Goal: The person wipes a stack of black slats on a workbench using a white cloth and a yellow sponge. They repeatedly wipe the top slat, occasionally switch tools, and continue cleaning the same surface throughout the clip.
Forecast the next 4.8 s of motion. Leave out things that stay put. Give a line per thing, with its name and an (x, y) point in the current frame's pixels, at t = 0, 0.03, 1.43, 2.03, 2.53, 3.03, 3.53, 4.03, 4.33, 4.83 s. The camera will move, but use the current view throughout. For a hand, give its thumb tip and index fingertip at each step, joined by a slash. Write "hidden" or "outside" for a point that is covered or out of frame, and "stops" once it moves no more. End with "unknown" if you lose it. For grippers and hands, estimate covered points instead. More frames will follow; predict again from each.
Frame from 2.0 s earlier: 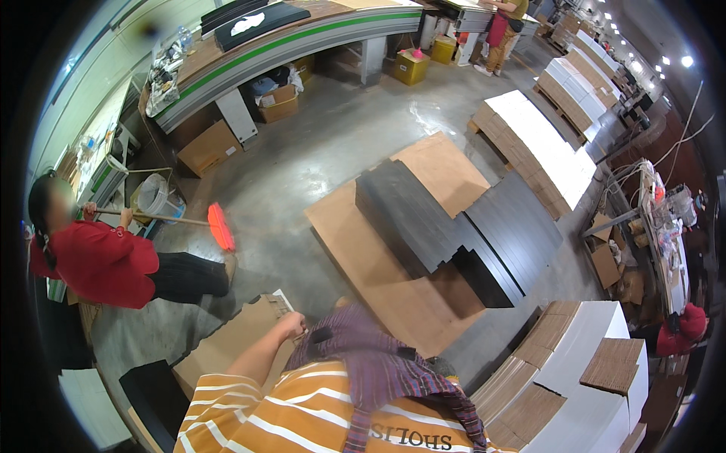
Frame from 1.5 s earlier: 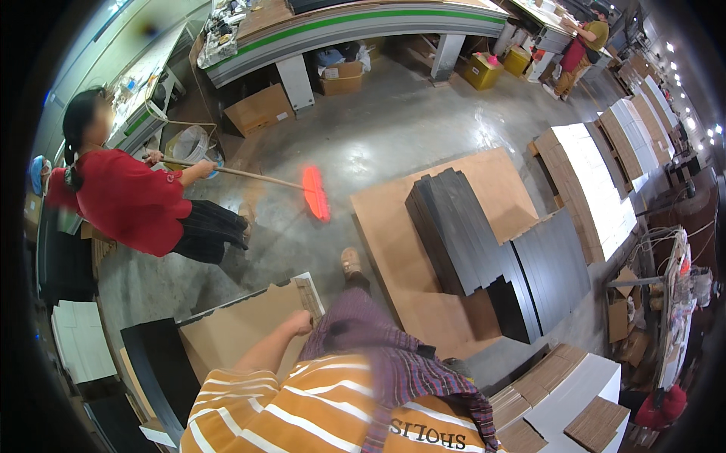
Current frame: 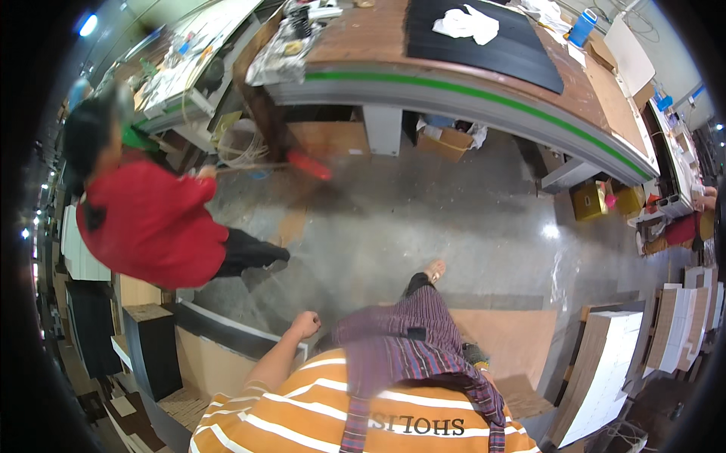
white wiping cloth: (466, 25) (466, 25) (499, 27) (464, 65) (438, 44) (452, 32) (430, 28) (448, 22) stops
left hand: (317, 325)/(317, 325) (324, 321)/(324, 322) (501, 46)/(504, 33) (457, 81)/(465, 70) (444, 59)/(447, 50) (451, 45)/(454, 41) (432, 40)/(430, 28) (468, 41)/(476, 41) (470, 47)/(470, 47) (468, 45)/(474, 48)
right hand: (457, 349)/(458, 349) (463, 342)/(465, 342) (508, 87)/(503, 60) stops

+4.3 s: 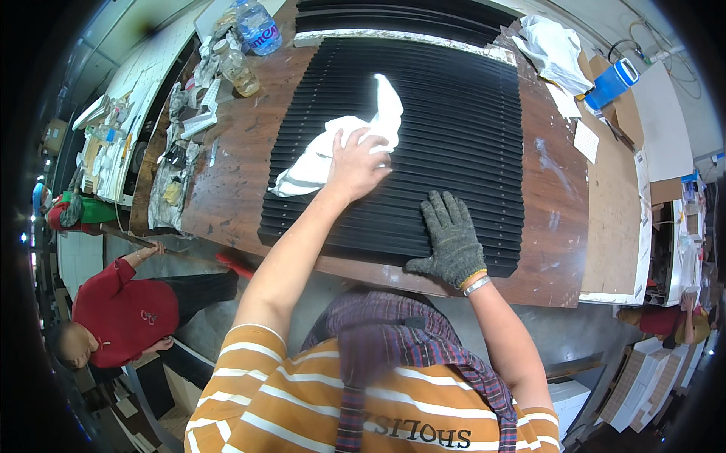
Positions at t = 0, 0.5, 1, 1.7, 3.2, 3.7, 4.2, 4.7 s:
white wiping cloth: (343, 138) (344, 140) (345, 140) (273, 177) (228, 181) (238, 176) stops
yellow sponge: (172, 193) (172, 193) (172, 193) (172, 193) (172, 193) (178, 191) (349, 182) (324, 169)
left hand: (384, 173)/(386, 170) (382, 167)/(393, 171) (384, 167)/(393, 171) (288, 180)/(295, 170) (253, 181)/(243, 170) (182, 196)/(172, 190) (339, 201)/(351, 189) (314, 185)/(333, 178)

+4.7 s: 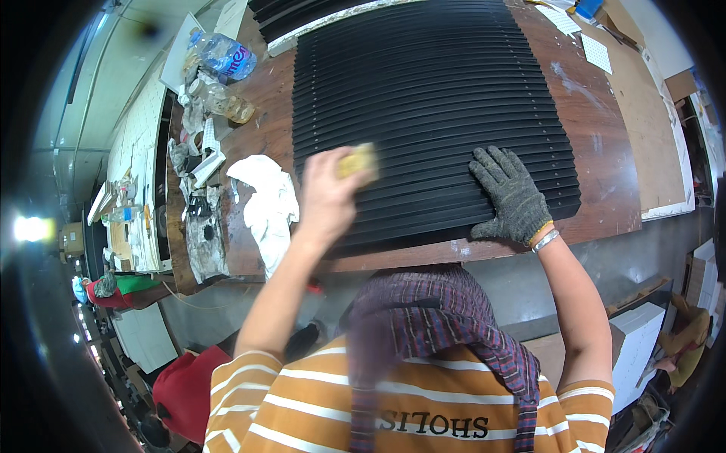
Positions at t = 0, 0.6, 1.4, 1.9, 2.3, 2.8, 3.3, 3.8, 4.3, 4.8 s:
yellow sponge: (356, 164) (369, 166) (440, 148) (502, 157) (366, 160) (461, 163) (443, 168) (454, 177) (229, 199) (203, 243)
left hand: (350, 183)/(368, 169) (354, 185)/(373, 174) (416, 164)/(442, 151) (470, 162)/(494, 159) (342, 182)/(362, 170) (435, 176)/(455, 165) (413, 176)/(436, 169) (422, 184)/(450, 181) (232, 219)/(223, 203) (230, 220)/(215, 212)
right hand: (476, 233)/(475, 163) (476, 229)/(473, 163) (518, 158)/(530, 123) (517, 157)/(530, 124) (516, 155)/(529, 120) (569, 169)/(584, 151) (561, 181)/(564, 167) (561, 182)/(563, 167) (576, 177)/(582, 167) (522, 203)/(534, 175)

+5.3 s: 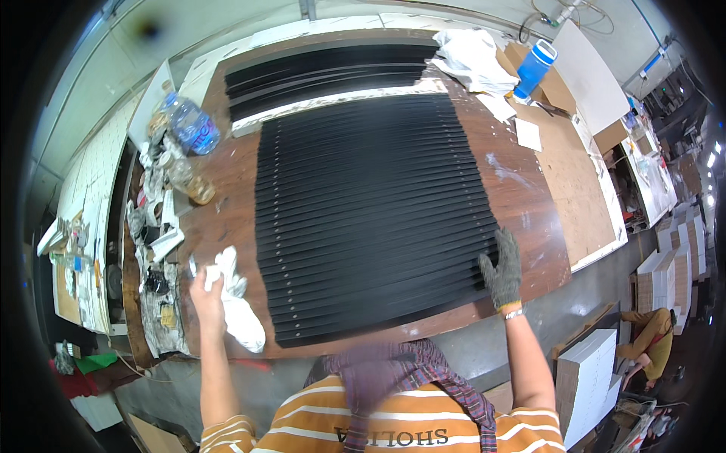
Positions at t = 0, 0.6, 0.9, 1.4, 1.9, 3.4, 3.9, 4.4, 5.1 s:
white wiping cloth: (233, 294) (342, 196) (427, 184) (402, 136) (378, 114) (277, 224) (296, 236) (319, 219) (377, 232)
left hand: (222, 281)/(219, 266) (329, 193)/(338, 177) (436, 185)/(447, 170) (408, 128)/(404, 111) (376, 102)/(372, 96) (269, 219)/(259, 211) (285, 235)/(279, 223) (330, 219)/(337, 204) (369, 251)/(385, 244)
right hand: (482, 257)/(498, 232) (459, 170)/(460, 159) (461, 168)/(463, 157) (447, 154)/(457, 136) (447, 161)/(459, 138) (455, 151)/(463, 132) (455, 148)/(463, 131) (429, 178)/(435, 149) (439, 197)/(443, 168)

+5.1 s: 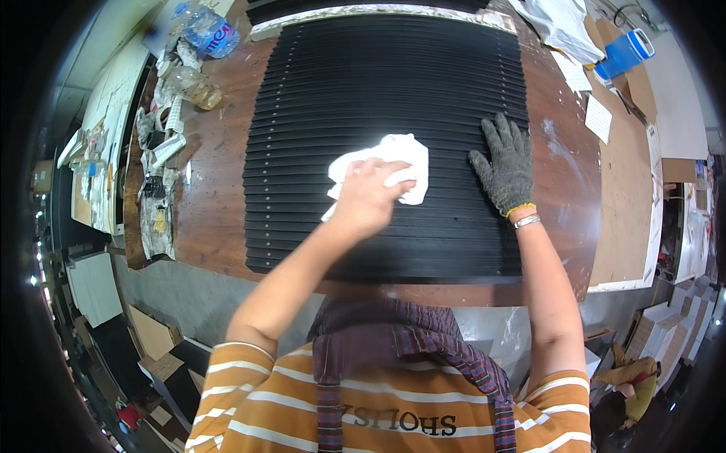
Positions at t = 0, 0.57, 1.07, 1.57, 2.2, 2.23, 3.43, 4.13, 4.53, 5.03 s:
white wiping cloth: (383, 170) (355, 193) (249, 205) (250, 201) (215, 195) (241, 181) (311, 60) (262, 63) (391, 54) (420, 36)
left hand: (369, 190)/(390, 186) (380, 216)/(395, 218) (262, 223)/(271, 212) (252, 216)/(254, 202) (235, 170)/(244, 164) (243, 164)/(254, 161) (306, 54)/(311, 32) (257, 64)/(272, 45) (404, 64)/(417, 47) (429, 43)/(451, 35)

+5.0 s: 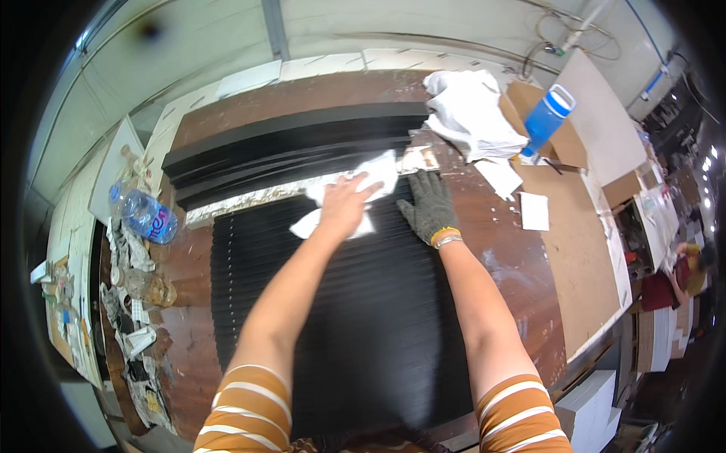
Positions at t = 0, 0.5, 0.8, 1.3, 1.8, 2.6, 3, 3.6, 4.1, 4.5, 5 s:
white wiping cloth: (346, 198) (277, 232) (182, 254) (249, 288) (297, 322) (193, 312) (329, 378) (302, 337) (403, 360) (447, 328) (445, 324)
left hand: (356, 203)/(375, 188) (285, 236)/(287, 214) (190, 250)/(183, 235) (228, 294)/(223, 277) (303, 319)/(305, 296) (200, 306)/(207, 295) (345, 389)/(356, 372) (284, 335)/(291, 314) (385, 348)/(388, 329) (428, 321)/(433, 299) (498, 212)/(495, 201)
right hand: (402, 198)/(417, 170) (406, 200)/(420, 172) (407, 200)/(419, 170) (409, 196)/(420, 170) (425, 271)/(426, 237) (425, 306)/(427, 271) (429, 360)/(439, 327) (419, 358)/(442, 326) (498, 423)/(518, 415) (568, 350)/(582, 340) (562, 317)/(571, 301)

